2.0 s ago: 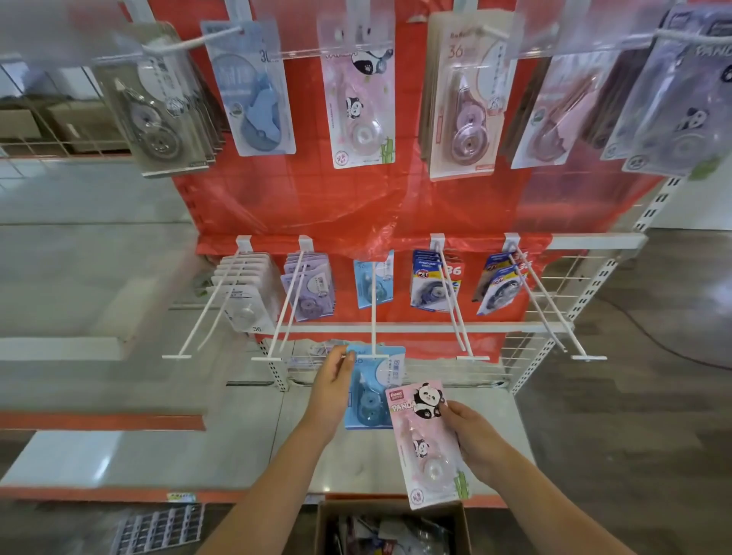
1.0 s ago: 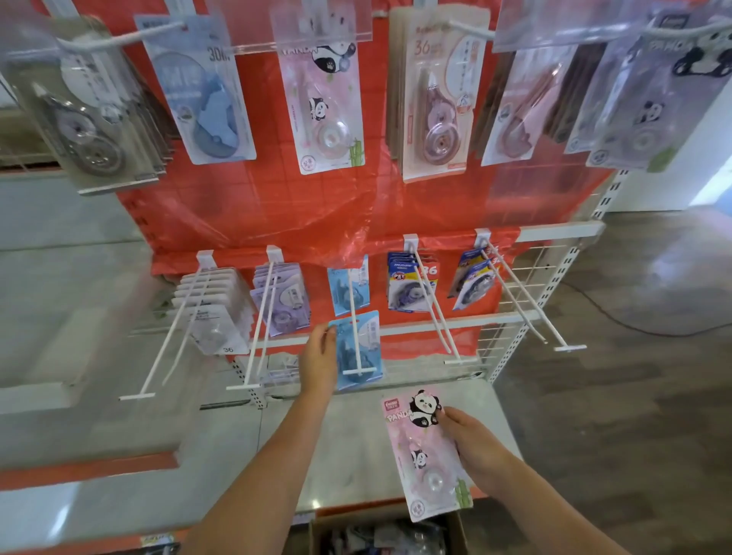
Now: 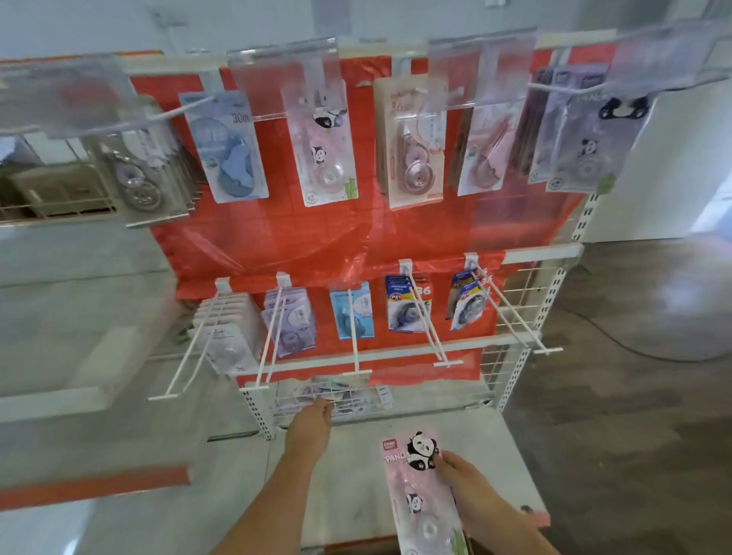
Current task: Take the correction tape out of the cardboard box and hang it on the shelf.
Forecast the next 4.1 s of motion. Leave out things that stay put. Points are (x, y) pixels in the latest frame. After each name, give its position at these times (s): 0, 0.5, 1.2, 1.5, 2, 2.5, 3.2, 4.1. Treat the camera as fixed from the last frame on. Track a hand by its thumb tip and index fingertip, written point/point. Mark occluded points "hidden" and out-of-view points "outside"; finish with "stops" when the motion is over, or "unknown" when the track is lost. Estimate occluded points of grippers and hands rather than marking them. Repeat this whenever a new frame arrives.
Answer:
pink panda correction tape pack: (424, 499) outside (561, 469) (439, 397) (294, 184) (302, 168) (309, 144) (313, 145)
left hand: (327, 402)/(330, 403) (333, 484)/(319, 489) (304, 360)/(278, 347) (284, 336)/(260, 327) (234, 268)/(221, 265) (261, 267)/(251, 266) (256, 287)/(247, 292) (281, 275)/(267, 269)
right hand: (430, 459)/(416, 469) (492, 477)/(478, 482) (525, 327)/(492, 324) (434, 271)/(413, 275) (348, 145)/(338, 151) (350, 134)/(348, 138) (341, 117)/(341, 137) (412, 239)/(409, 244)

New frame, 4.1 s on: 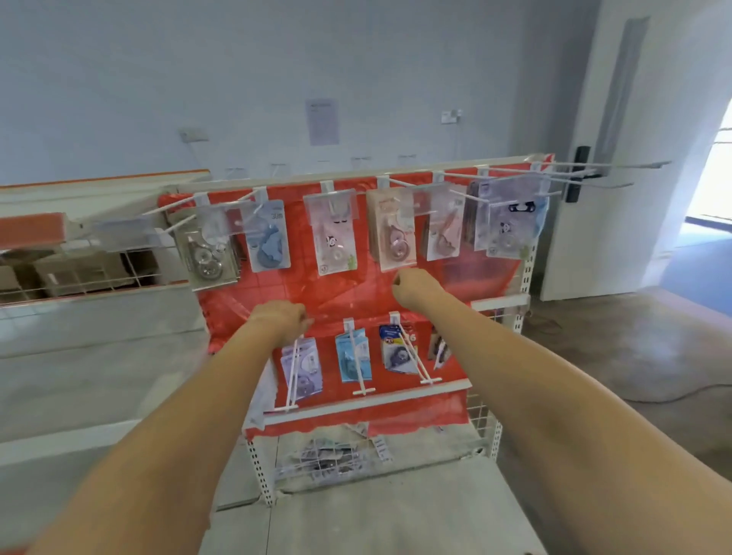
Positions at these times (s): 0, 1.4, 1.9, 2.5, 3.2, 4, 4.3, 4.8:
left hand: (313, 315)/(300, 314) outside outside outside outside outside outside outside
right hand: (398, 287)/(397, 292) outside outside outside outside outside outside outside

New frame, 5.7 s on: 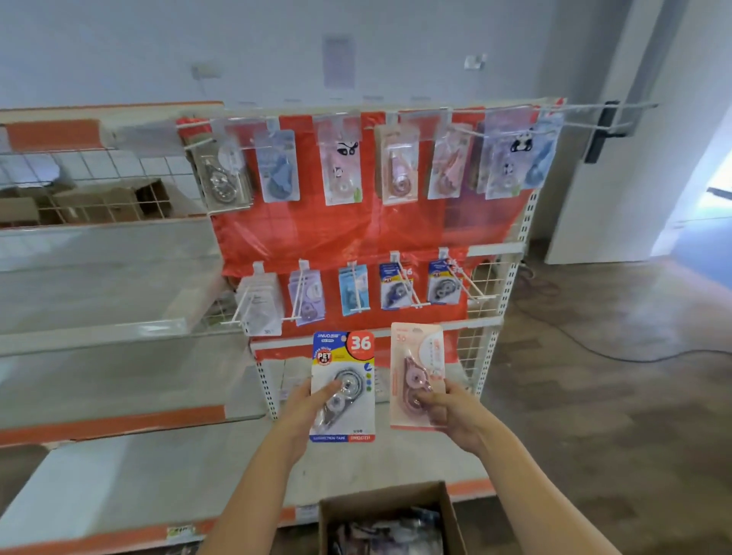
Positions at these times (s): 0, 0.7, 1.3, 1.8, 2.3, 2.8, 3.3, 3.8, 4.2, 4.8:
blue and white 36 correction tape pack: (343, 386) (467, 354) (486, 325) (480, 322) (455, 284) (448, 282) stops
peach correction tape pack: (417, 377) (532, 352) (558, 347) (551, 335) (565, 335) (549, 332) (533, 299) (522, 251) (472, 232) (419, 180)
left hand: (345, 380)/(345, 374) (463, 356)/(460, 353) (484, 327)/(477, 327) (477, 320)/(470, 325) (456, 285)/(450, 306) (453, 313)/(452, 321) (448, 319)/(443, 323) (446, 256)/(440, 260) (405, 247)/(396, 250) (356, 245)/(351, 246)
right hand: (412, 397)/(410, 383) (528, 362)/(522, 362) (558, 359)/(551, 359) (552, 346)/(546, 346) (565, 341)/(557, 353) (549, 338)/(541, 349) (532, 303)/(520, 313) (518, 261)/(513, 261) (471, 242)/(467, 239) (423, 194)/(414, 190)

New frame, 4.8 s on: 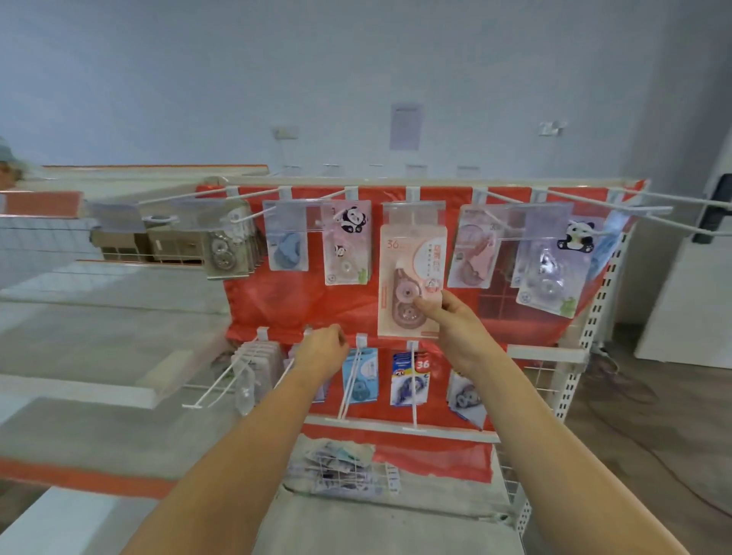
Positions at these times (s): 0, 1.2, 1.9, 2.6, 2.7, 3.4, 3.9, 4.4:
peach correction tape pack: (412, 280) (412, 254) stops
left hand: (343, 338)/(340, 337) (336, 355)/(336, 353) (317, 388)/(314, 374) outside outside outside outside outside
right hand: (412, 301)/(407, 290) (410, 287)/(419, 295) (392, 383)/(391, 369) outside outside outside outside outside

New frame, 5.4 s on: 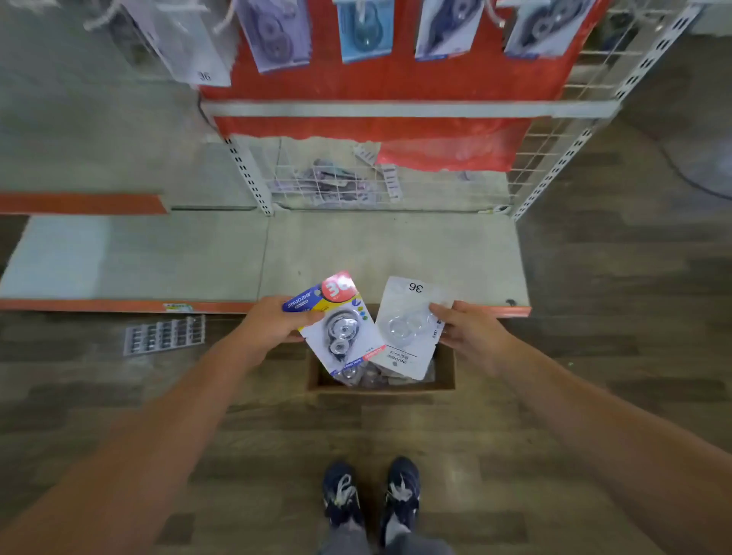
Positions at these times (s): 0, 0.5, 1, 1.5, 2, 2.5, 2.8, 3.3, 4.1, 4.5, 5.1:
blue and white 36 correction tape pack: (336, 324) (269, 242) (243, 98) (567, 153) (610, 133) (606, 114) (587, 85) (564, 23) (560, 1) stops
white 36 correction tape pack: (408, 327) (434, 217) (473, 141) (711, 198) (731, 174) (672, 191) (660, 184) (646, 174) (706, 175) outside outside
left hand: (323, 317)/(322, 310) (235, 157)/(252, 182) outside (611, 7)/(618, 40) (624, 55)/(611, 81) (612, 48)/(613, 53) (596, 21)/(590, 33) outside/(542, 15) (728, 201)/(714, 192) outside outside
right hand: (429, 308)/(423, 310) (501, 116)/(480, 129) outside outside outside outside/(713, 144) outside/(700, 131) (716, 100)/(695, 117) outside outside outside

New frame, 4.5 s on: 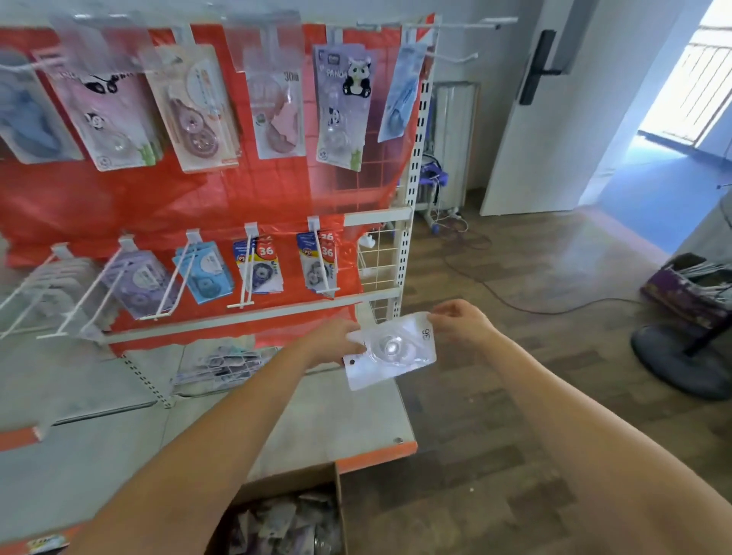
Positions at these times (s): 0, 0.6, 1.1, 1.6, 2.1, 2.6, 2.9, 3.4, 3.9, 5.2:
white 36 correction tape pack: (390, 350) (389, 331) (266, 308) outside (15, 422) (12, 375) (18, 377) (51, 354) (73, 319) (81, 322)
left hand: (364, 348)/(366, 341) (358, 314)/(356, 301) (103, 358)/(102, 352) outside outside outside outside outside/(7, 398) (0, 401)/(15, 397) (210, 505)/(209, 499)
right hand: (425, 319)/(433, 310) (388, 342)/(394, 333) (260, 312)/(260, 306) outside outside/(10, 412) outside/(5, 373) outside/(17, 367) (30, 344)/(52, 351) (39, 306)/(88, 320) (283, 513)/(287, 513)

